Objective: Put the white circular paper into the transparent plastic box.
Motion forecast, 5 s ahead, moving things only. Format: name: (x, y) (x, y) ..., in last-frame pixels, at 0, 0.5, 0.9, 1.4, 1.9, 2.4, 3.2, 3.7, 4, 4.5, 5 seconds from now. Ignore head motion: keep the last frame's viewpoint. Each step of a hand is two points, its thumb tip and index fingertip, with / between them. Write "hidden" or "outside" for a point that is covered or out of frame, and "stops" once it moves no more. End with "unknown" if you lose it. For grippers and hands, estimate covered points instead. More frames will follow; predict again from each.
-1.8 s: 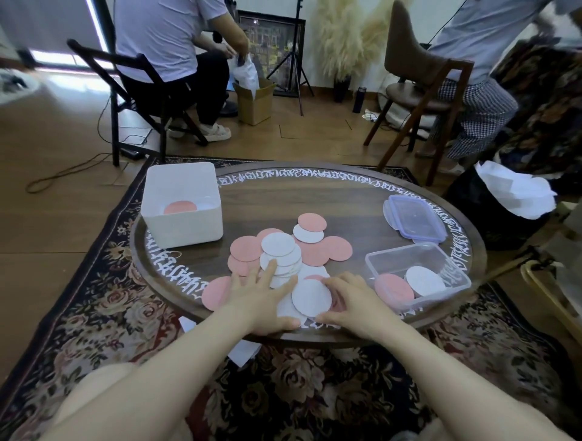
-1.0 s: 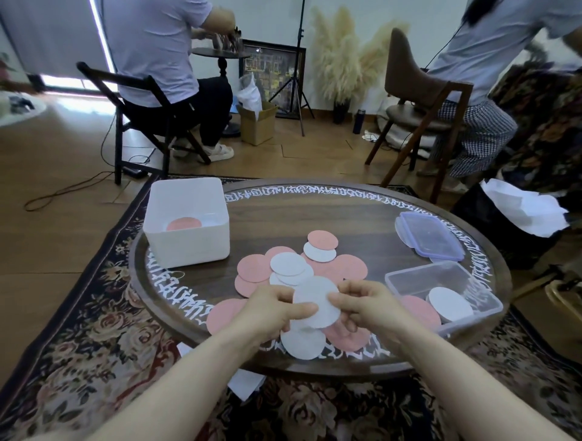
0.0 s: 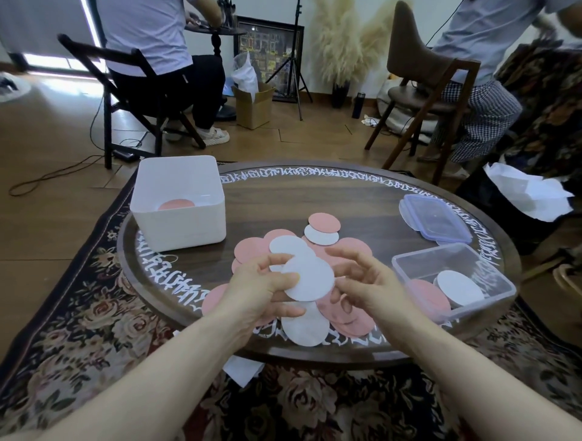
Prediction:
white paper circle: (308, 277) (313, 270) (282, 259) (284, 261) (283, 265) (277, 261) (251, 257) (252, 255) (271, 260) (276, 270) (290, 268)
white paper circle: (306, 325) (306, 325) (304, 321) (305, 321) (311, 321) (314, 276) hidden hidden hidden hidden hidden
white paper circle: (288, 247) (288, 247) (288, 247) (288, 247) (288, 247) (288, 247) (288, 247) (314, 279) (321, 283) (332, 291) (343, 278)
left hand: (300, 277)/(298, 260) (308, 279)/(308, 278) (280, 267)/(278, 260) (280, 256)/(281, 259) (283, 269)/(282, 263) (263, 255)/(275, 255) (241, 250)/(245, 246) (241, 253)/(246, 246) (260, 258)/(262, 254) (267, 266)/(272, 264) (279, 262)/(288, 263)
right hand: (334, 283)/(323, 257) (321, 284)/(316, 297) (308, 338)/(308, 305) (305, 332)/(313, 295) (303, 337)/(297, 295) (332, 274)/(330, 276) (304, 265)/(295, 239) (302, 312)/(306, 288) (331, 278)/(327, 268) (325, 294)/(328, 269) (355, 266)/(358, 270)

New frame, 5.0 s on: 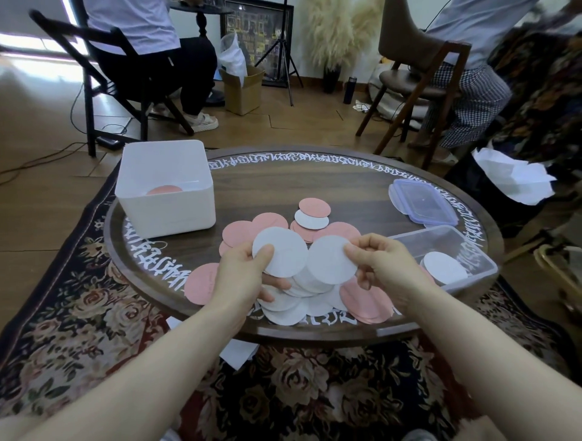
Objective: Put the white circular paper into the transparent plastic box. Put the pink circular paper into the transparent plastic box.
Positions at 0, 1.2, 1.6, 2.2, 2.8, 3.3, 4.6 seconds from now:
white paper circle: (280, 252) (342, 310) (344, 307) (462, 248) (455, 262) stops
transparent plastic box: (438, 264) (438, 264) (438, 264) (438, 264) (425, 264) (433, 262) (439, 254)
pink paper circle: (366, 298) (366, 298) (366, 298) (366, 298) (366, 298) (366, 298) (367, 271)
left hand: (269, 246)/(278, 247) (330, 301)/(327, 293) (331, 300)/(330, 302) (411, 309)/(411, 277) (386, 316)/(407, 283) (372, 286)/(400, 248) (319, 264)/(325, 247)
right hand: (344, 249)/(347, 252) (346, 309)/(346, 303) (349, 309)/(350, 298) (462, 246)/(469, 239) (473, 259)/(468, 250) (434, 290)/(441, 287) (379, 266)/(379, 275)

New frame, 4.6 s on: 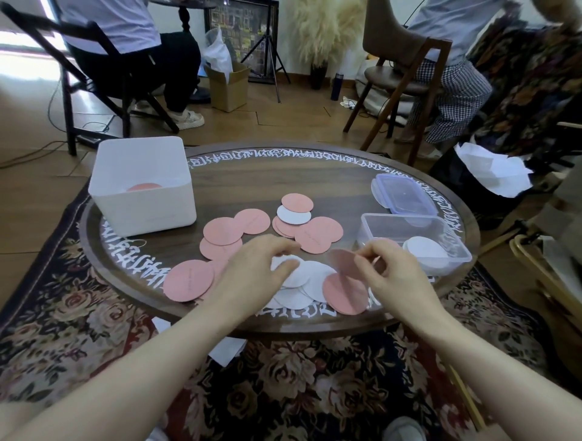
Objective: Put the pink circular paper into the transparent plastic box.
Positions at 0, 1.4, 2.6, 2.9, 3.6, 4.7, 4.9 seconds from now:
pink paper circle: (347, 264) (288, 260) (294, 263) (294, 262) (309, 266) (324, 300) (325, 301)
pink paper circle: (346, 294) (346, 294) (344, 292) (339, 292) (341, 272) hidden hidden
left hand: (297, 258)/(303, 241) (281, 254)/(287, 252) (289, 258)/(288, 253) (284, 258)/(288, 253) (305, 266)/(303, 261) (318, 296)/(318, 292) (320, 301)/(322, 297)
right hand: (357, 258)/(357, 267) (349, 297)/(365, 281) (338, 305)/(352, 277) (339, 308)/(355, 276) (360, 265)/(359, 263) (335, 300)/(336, 293) (334, 302)/(336, 296)

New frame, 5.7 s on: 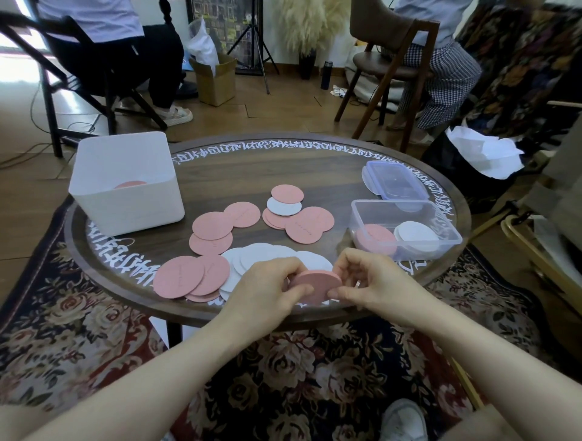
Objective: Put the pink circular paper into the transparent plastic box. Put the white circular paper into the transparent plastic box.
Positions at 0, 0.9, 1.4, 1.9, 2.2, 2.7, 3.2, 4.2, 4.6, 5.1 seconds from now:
pink paper circle: (316, 286) (386, 223) (378, 235) stops
white paper circle: hidden (283, 262) (283, 262) (286, 263) (285, 261) (278, 256) (246, 235) (265, 240) (279, 248) (252, 232)
white paper circle: hidden (313, 271) (313, 271) hidden hidden hidden (313, 271) (310, 239) (298, 248) hidden
left hand: (312, 284)/(307, 283) (281, 288)/(280, 241) (282, 286)/(283, 243) (286, 273)/(283, 238) (276, 276)/(272, 235) (272, 251)/(269, 233) (235, 228)/(240, 234) (258, 240)/(259, 230) (282, 247)/(278, 238) (243, 239)/(243, 226)
right hand: (327, 295)/(336, 285) (397, 221)/(403, 217) (385, 236)/(395, 230) (289, 259)/(295, 249) (280, 276)/(296, 250) (290, 250)/(293, 246) (301, 295)/(307, 261) (322, 239)/(325, 242) (310, 248)/(309, 248) (296, 296)/(305, 263)

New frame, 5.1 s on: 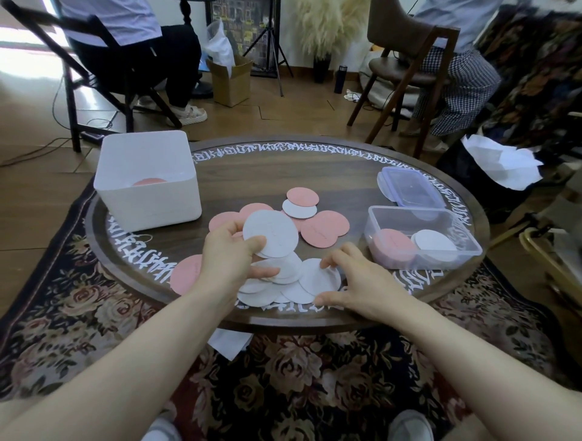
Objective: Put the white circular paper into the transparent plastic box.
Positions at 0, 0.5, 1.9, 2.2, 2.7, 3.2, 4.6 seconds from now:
white paper circle: (270, 234) (272, 237) (334, 284) (338, 294) (338, 297) (337, 264) hidden
left hand: (261, 240)/(261, 227) (262, 243)/(264, 231) (320, 276)/(307, 276) (326, 290)/(331, 286) (330, 296)/(330, 294) (328, 267)/(326, 261) (287, 282)/(278, 237)
right hand: (311, 300)/(320, 267) (337, 272)/(333, 275) (347, 292)/(356, 286) (350, 299)/(355, 293) (347, 308)/(356, 296) (354, 263)/(362, 257) (400, 216)/(394, 213)

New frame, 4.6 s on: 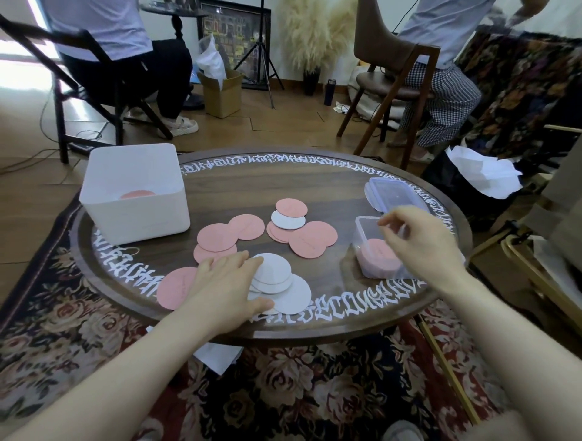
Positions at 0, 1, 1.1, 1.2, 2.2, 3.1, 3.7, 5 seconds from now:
white paper circle: (270, 268) (270, 268) (270, 268) (270, 268) (270, 268) (324, 267) (292, 273) (258, 271)
white paper circle: hidden hidden hidden hidden hidden (308, 303) (308, 303) (317, 294)
pink paper circle: (179, 287) (246, 287) (238, 289) (238, 289) hidden hidden hidden hidden
pink paper circle: (291, 207) (291, 207) (291, 207) (291, 207) (330, 260) (331, 257) stops
white paper circle: (288, 220) (288, 220) (288, 220) (288, 220) (294, 265) (298, 262) stops
pink paper circle: (217, 236) (217, 236) (217, 236) (218, 235) (271, 265) (273, 260) (273, 260) hidden
left hand: (275, 293)/(266, 248) (271, 296)/(258, 250) (259, 277)/(240, 232) (246, 264)/(220, 223) (264, 296)/(262, 256) (280, 272)/(287, 265) (286, 259)/(290, 275) (256, 270)/(259, 261)
right hand: (384, 226)/(379, 224) (288, 274)/(294, 257) (294, 239)/(295, 220) (292, 217)/(295, 200) (291, 281)/(290, 261) (351, 253)/(351, 270) (321, 280)/(325, 277) (326, 295)/(329, 291)

